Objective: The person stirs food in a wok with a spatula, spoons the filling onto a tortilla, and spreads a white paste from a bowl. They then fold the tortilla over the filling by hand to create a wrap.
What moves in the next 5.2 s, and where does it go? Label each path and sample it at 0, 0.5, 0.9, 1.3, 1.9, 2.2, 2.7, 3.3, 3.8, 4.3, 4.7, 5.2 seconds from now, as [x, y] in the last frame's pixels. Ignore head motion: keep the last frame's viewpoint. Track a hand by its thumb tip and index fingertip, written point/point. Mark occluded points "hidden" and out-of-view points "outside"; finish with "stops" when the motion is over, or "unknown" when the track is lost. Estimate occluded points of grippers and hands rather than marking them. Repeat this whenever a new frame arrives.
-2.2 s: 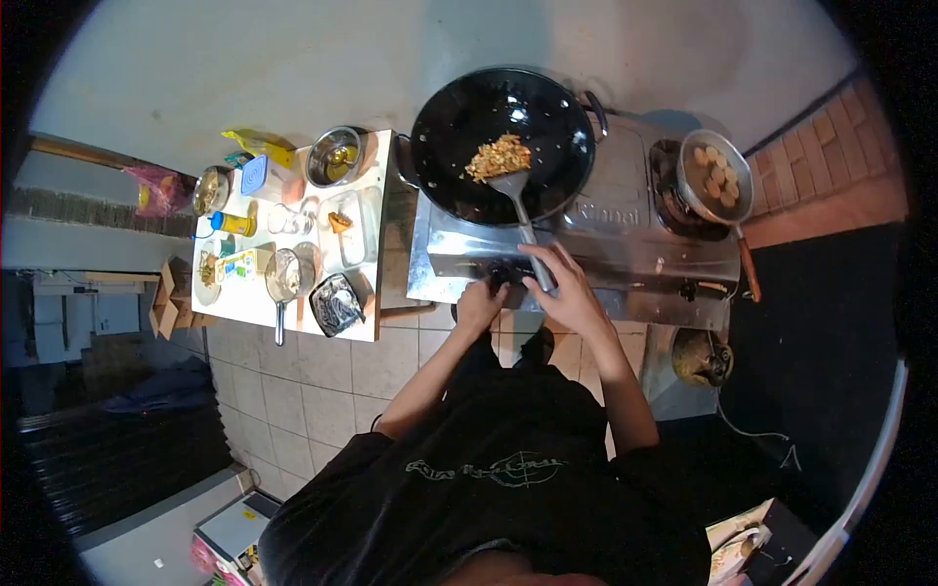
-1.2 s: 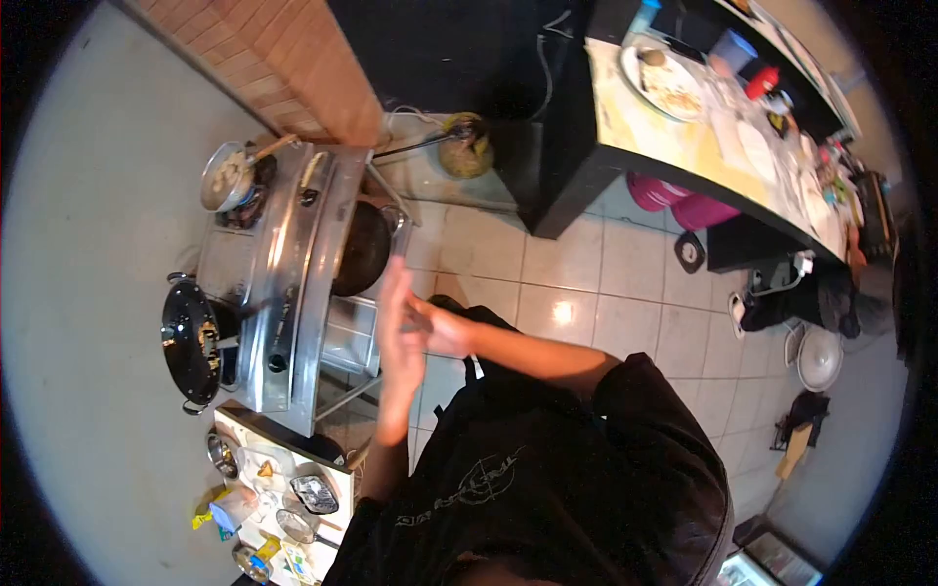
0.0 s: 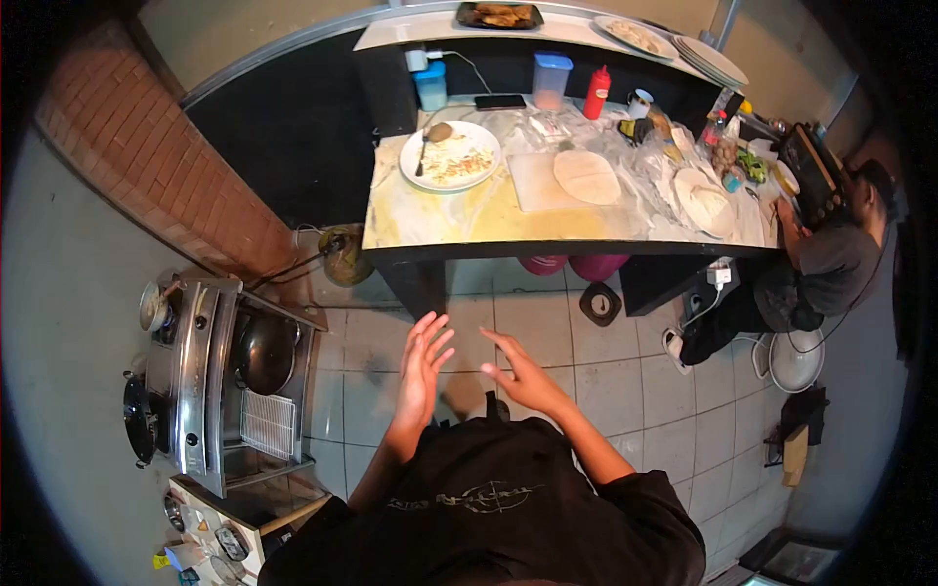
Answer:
left hand: [417, 334]/[436, 314] [405, 299]/[421, 273] [343, 411]/[370, 382] [298, 518]/[270, 502] outside outside outside outside outside [212, 564]/[212, 549] [208, 495]/[227, 483] [252, 354]/[266, 352]
right hand: [487, 370]/[483, 342] [479, 321]/[473, 293] [378, 415]/[347, 389] [275, 506]/[277, 518] [264, 575]/[250, 569] [246, 554]/[244, 549] [203, 557]/[206, 556] outside outside outside [294, 479]/[296, 456] [325, 336]/[331, 322]

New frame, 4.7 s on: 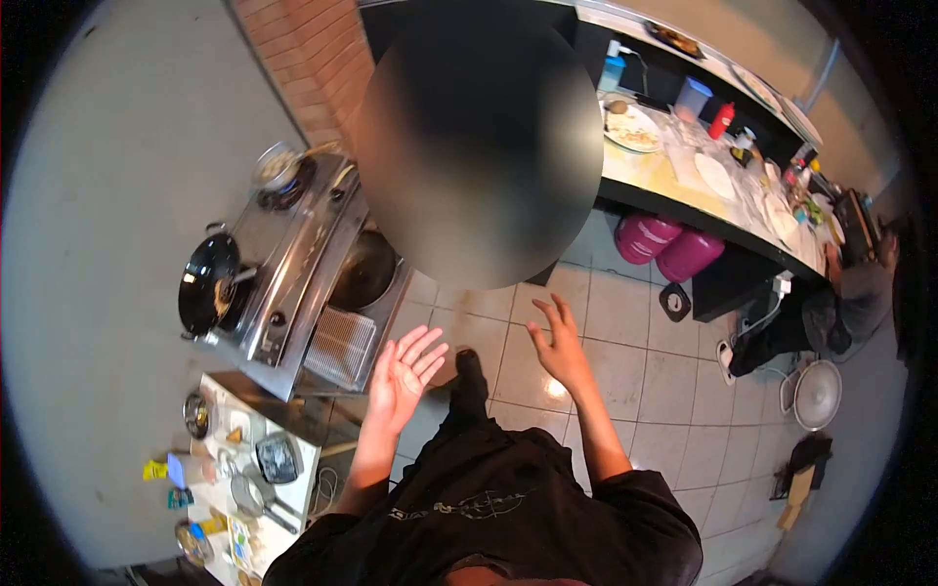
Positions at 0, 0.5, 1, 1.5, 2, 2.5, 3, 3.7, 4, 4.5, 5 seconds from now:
tortilla half: [718, 185] [718, 185] [718, 185] [718, 185] [718, 185] [718, 185] [721, 182] [728, 164] [716, 174] stops
left hand: [390, 340]/[425, 328] [495, 197]/[507, 202] [567, 152]/[574, 157] [645, 148]/[647, 154] [693, 158]/[690, 164] [705, 166]/[688, 163] [708, 170]/[695, 157] [709, 159]/[695, 142] [698, 171]/[682, 160] [690, 172]/[679, 159] [697, 163]/[692, 155]
right hand: [533, 326]/[538, 301] [602, 193]/[599, 188] [654, 164]/[647, 163] [723, 178]/[724, 173] [729, 184]/[732, 185] [732, 187]/[735, 188] [732, 186]/[734, 189] [732, 168]/[735, 171] [721, 180]/[724, 176] [731, 185]/[735, 179] [720, 178]/[723, 178]

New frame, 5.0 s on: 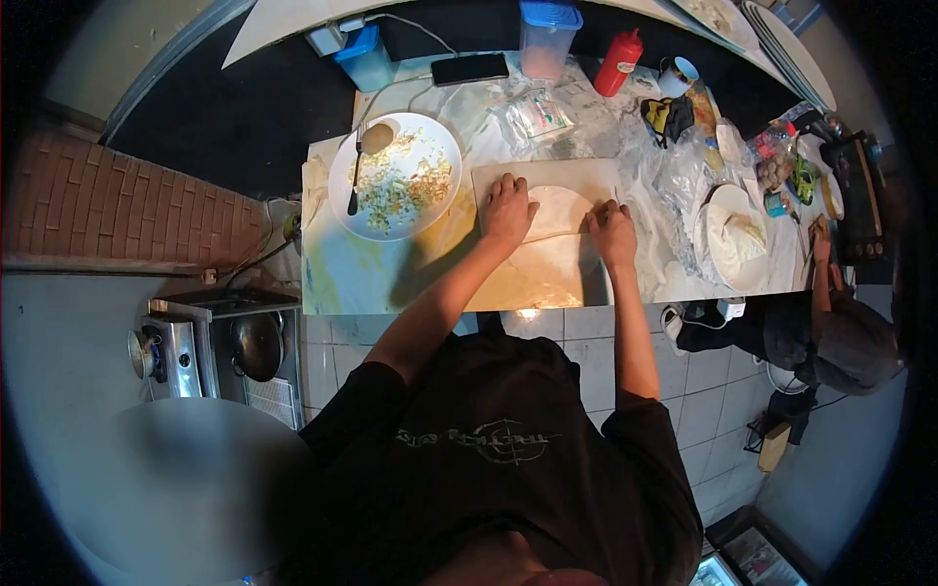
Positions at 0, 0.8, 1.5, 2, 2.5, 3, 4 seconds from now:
tortilla half: [554, 209] [557, 204] [170, 400] stops
left hand: [536, 204]/[523, 192] [535, 186]/[534, 168] [422, 292]/[410, 278] [266, 450]/[266, 444] [230, 531]/[232, 526] [182, 513]/[185, 510] [171, 497]/[174, 498]
right hand: [593, 217]/[604, 211] [604, 208]/[604, 189] [465, 241]/[461, 245] [229, 401]/[231, 404] [173, 454]/[172, 454] [127, 434]/[126, 431] [133, 408]/[133, 401]

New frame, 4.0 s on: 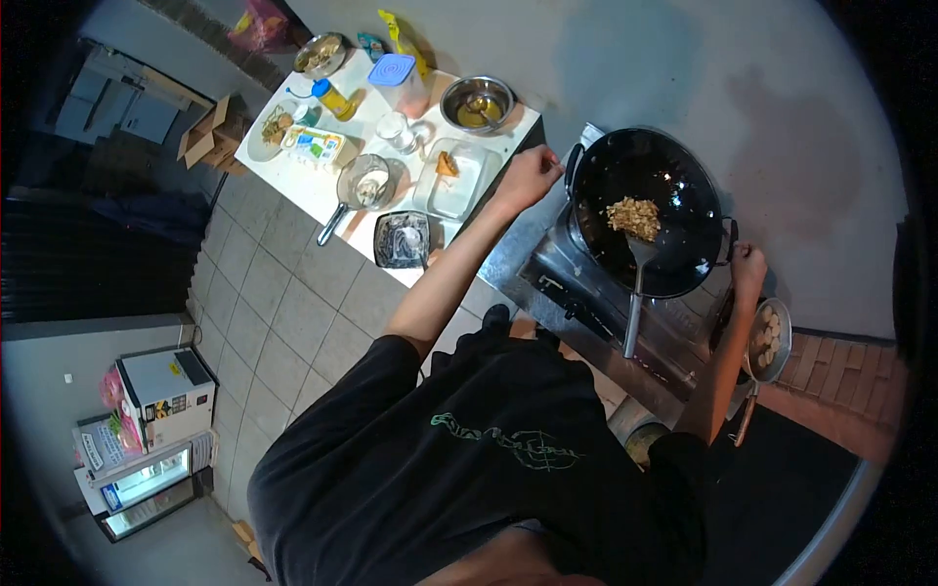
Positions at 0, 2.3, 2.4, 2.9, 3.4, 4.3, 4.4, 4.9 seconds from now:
black two-handled wok: [646, 212] [633, 286] [628, 297] [625, 298] [622, 299] [634, 304] stops
slotted metal spatula: [638, 293] [566, 278] [563, 284] [569, 277] [577, 274] [593, 280] stops
stir-fried filling: [633, 218] [629, 282] [625, 292] [622, 292] [621, 292] [630, 300] stops
left hand: [563, 170]/[553, 165] [657, 214]/[650, 210] [659, 231]/[653, 227] [660, 246]/[658, 238] [663, 253]/[661, 244] [667, 257]/[663, 251] [666, 256]/[661, 250] [649, 235]/[655, 232]
right hand: [739, 243]/[742, 246] [632, 365]/[626, 372] [621, 373]/[615, 378] [601, 363]/[596, 367] [584, 352]/[581, 355] [613, 353]/[609, 357] [612, 353]/[609, 356] [589, 340]/[586, 345]

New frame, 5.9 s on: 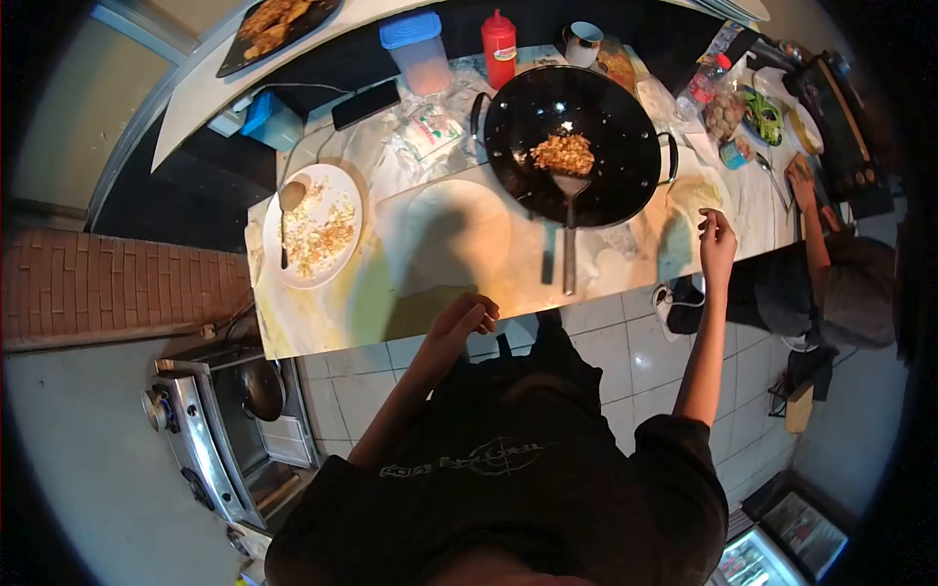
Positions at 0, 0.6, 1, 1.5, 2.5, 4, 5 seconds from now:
slotted metal spatula: [570, 230] [570, 230] [570, 230] [575, 225] [533, 193] [511, 166] [503, 166]
stir-fried filling: [563, 154] [563, 154] [563, 154] [563, 154] [561, 163] [558, 154] [544, 165]
metal spoon: [771, 176] [771, 176] [780, 164] [623, 124] [591, 167] [602, 142] [582, 160]
left hand: [481, 310]/[494, 314] [569, 291]/[571, 305] [553, 266]/[548, 271] [590, 267]/[583, 277] [523, 231]/[510, 229] [505, 187]/[496, 189] [494, 189]/[495, 193]
right hand: [712, 217]/[705, 214] [773, 188]/[780, 188] [787, 192]/[787, 187] [663, 140]/[656, 134] [617, 174]/[613, 175] [627, 153]/[626, 149] [616, 170]/[609, 176]

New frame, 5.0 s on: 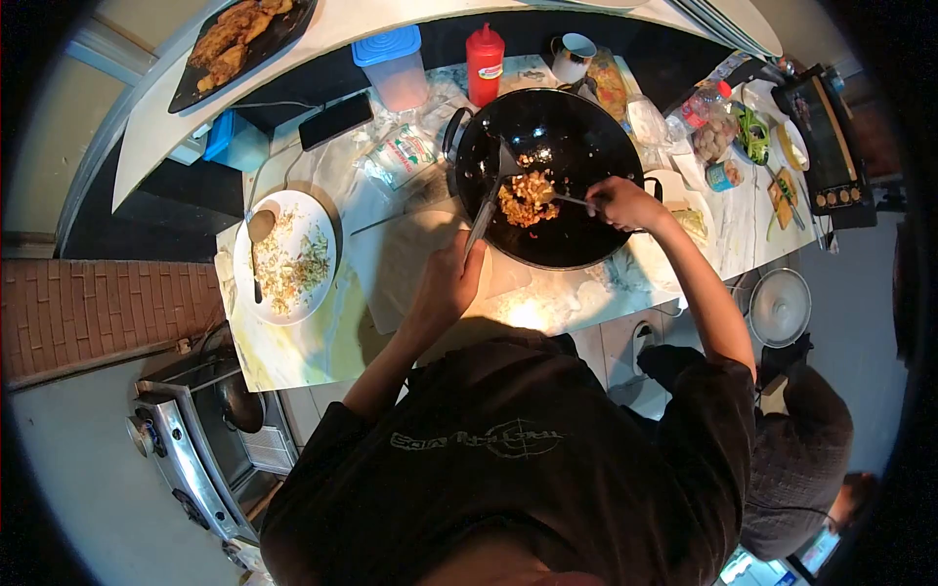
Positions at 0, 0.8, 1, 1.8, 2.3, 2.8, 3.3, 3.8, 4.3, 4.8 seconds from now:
slotted metal spatula: [487, 211] [501, 250] [501, 257] [485, 244] [480, 249] [473, 250] [463, 234] [476, 222] [477, 210] [513, 177]
stir-fried filling: [528, 198] [537, 209] [533, 213] [520, 195] [525, 186] [526, 185] [527, 181] [521, 180] [535, 171] [536, 169]
metal spoon: [569, 199] [575, 222] [563, 231] [563, 212] [568, 215] [567, 208] [575, 196] [577, 178] [587, 157] [591, 146]
left hand: [480, 247]/[480, 248] [489, 296]/[478, 297] [491, 299]/[481, 306] [478, 288]/[470, 296] [466, 296]/[462, 284] [453, 284]/[455, 264] [432, 264]/[455, 234] [463, 215]/[462, 204] [469, 214]/[472, 210] [526, 181]/[514, 172]
right hand: [604, 211]/[596, 217] [604, 233]/[601, 227] [589, 241]/[586, 239] [583, 220]/[579, 218] [592, 223]/[584, 218] [593, 211]/[585, 208] [600, 192]/[594, 189] [603, 159]/[596, 167] [615, 140]/[607, 146] [619, 133]/[612, 135]

